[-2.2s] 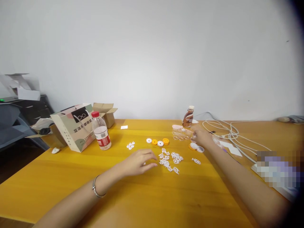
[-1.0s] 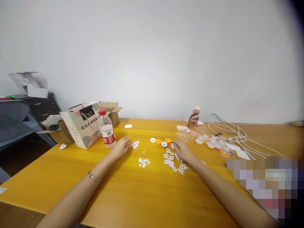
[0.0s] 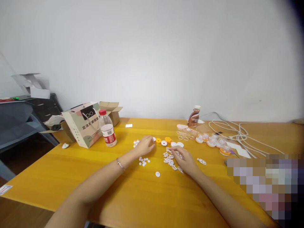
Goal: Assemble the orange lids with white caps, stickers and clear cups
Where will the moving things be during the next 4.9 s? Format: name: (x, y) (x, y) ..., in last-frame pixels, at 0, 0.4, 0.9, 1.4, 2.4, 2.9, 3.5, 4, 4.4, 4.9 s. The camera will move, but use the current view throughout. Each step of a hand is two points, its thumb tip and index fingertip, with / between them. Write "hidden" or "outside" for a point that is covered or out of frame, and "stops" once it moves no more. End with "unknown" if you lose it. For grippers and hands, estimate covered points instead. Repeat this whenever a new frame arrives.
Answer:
white round cap: (154, 139) (153, 140) (157, 163) (159, 171) (159, 171) (158, 169) (159, 171) stops
left hand: (155, 145)/(154, 144) (155, 143)/(153, 140) (158, 167)/(158, 159) (159, 176)/(160, 167) (144, 150)/(143, 151) (149, 160)/(149, 160) (157, 170)/(156, 171) (159, 171)/(158, 171) stops
right hand: (173, 151)/(169, 150) (171, 152)/(168, 152) (171, 153)/(167, 153) (169, 156)/(165, 155) (162, 177)/(161, 169) (162, 173)/(158, 165) (161, 174)/(157, 164) (160, 175)/(157, 166) stops

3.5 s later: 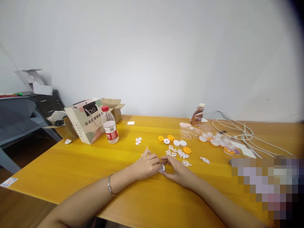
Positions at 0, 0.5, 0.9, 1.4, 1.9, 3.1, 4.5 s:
white round cap: (162, 168) (162, 170) (162, 170) (162, 170) (163, 171) (164, 162) (164, 162)
left hand: (160, 167)/(158, 168) (162, 169)/(160, 169) (161, 168)/(160, 168) (161, 170)/(161, 170) (160, 171)/(160, 172) (145, 158)/(146, 158) (147, 165)/(147, 161)
right hand: (163, 172)/(160, 161) (163, 172)/(160, 163) (163, 172)/(160, 163) (164, 174)/(160, 165) (164, 175)/(161, 166) (164, 166)/(164, 160) (163, 163)/(164, 160)

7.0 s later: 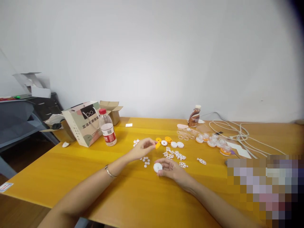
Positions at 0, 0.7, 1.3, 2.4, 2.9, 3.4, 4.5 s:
white round cap: (158, 168) (161, 164) (160, 164) (159, 176) (160, 178) stops
orange lid: (158, 145) (158, 163) (158, 165) (160, 173) stops
left hand: (157, 147)/(156, 148) (156, 166)/(162, 159) (157, 168)/(161, 161) (157, 175)/(164, 169) (162, 167)/(165, 163) (163, 158)/(167, 155) (164, 160)/(165, 156)
right hand: (159, 173)/(156, 164) (158, 168)/(156, 158) (159, 169)/(155, 159) (177, 156)/(180, 157) (178, 163)/(180, 163) (170, 156)/(172, 156) (165, 160)/(163, 159)

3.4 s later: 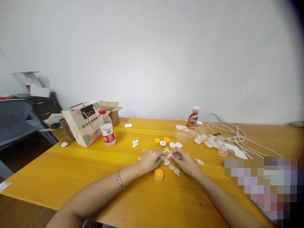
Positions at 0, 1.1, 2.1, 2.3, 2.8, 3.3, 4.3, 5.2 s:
white cartoon sticker: (163, 158) (162, 159) (161, 159) (158, 159) (157, 155) (159, 157) (162, 159) (159, 172)
white cartoon sticker: hidden hidden (169, 151) (168, 153) (168, 156) (165, 157) hidden hidden
left hand: (162, 158)/(165, 156) (163, 160)/(164, 156) (160, 162)/(162, 161) (157, 161)/(158, 160) (157, 156)/(161, 153) (159, 158)/(160, 155) (163, 162)/(165, 157) (160, 177)/(162, 174)
right hand: (169, 156)/(171, 156) (164, 160)/(162, 159) (170, 152)/(169, 149) (168, 155)/(167, 152) (167, 157)/(168, 155) (166, 160)/(166, 156) (164, 159)/(164, 160) (160, 180)/(162, 175)

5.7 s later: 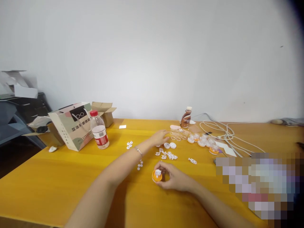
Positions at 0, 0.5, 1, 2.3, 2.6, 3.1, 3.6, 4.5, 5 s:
white round cap: (157, 181) (157, 171) (157, 167) (156, 173) (156, 170) (155, 172) (156, 169) stops
orange lid: (157, 177) (156, 168) (155, 165) (154, 170) (153, 170) (154, 171) (154, 168) (155, 165) (155, 166)
white cartoon sticker: (158, 173) (155, 165) (153, 162) (152, 166) (151, 168) (150, 169) (150, 165) stops
clear plastic cup: (169, 135) (170, 134) (151, 159) (151, 165) (150, 168) (148, 168) (148, 164) stops
left hand: (169, 138)/(171, 133) (170, 132)/(169, 128) (153, 162)/(153, 156) (149, 165)/(154, 159) (151, 162)/(148, 165) (149, 168)/(152, 167) (150, 168)/(152, 162) (151, 166)/(155, 159) (151, 166)/(154, 160)
right hand: (158, 182)/(156, 174) (157, 175)/(154, 167) (153, 169)/(151, 164) (153, 173)/(151, 173) (151, 173)/(150, 172) (151, 174)/(150, 173) (152, 171)/(150, 168) (154, 169)/(152, 165) (154, 170)/(150, 162)

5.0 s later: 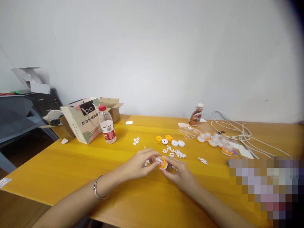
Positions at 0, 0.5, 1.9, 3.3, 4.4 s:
white round cap: (166, 165) (163, 171) (167, 168) (166, 164) (168, 167)
orange lid: (164, 163) (162, 169) (166, 164) stops
left hand: (160, 163)/(163, 157) (157, 165)/(166, 162) (164, 158)/(163, 152) stops
right hand: (162, 168)/(159, 159) (160, 171)/(157, 171) (168, 163)/(162, 163) (163, 166)/(157, 161) (164, 171)/(161, 158)

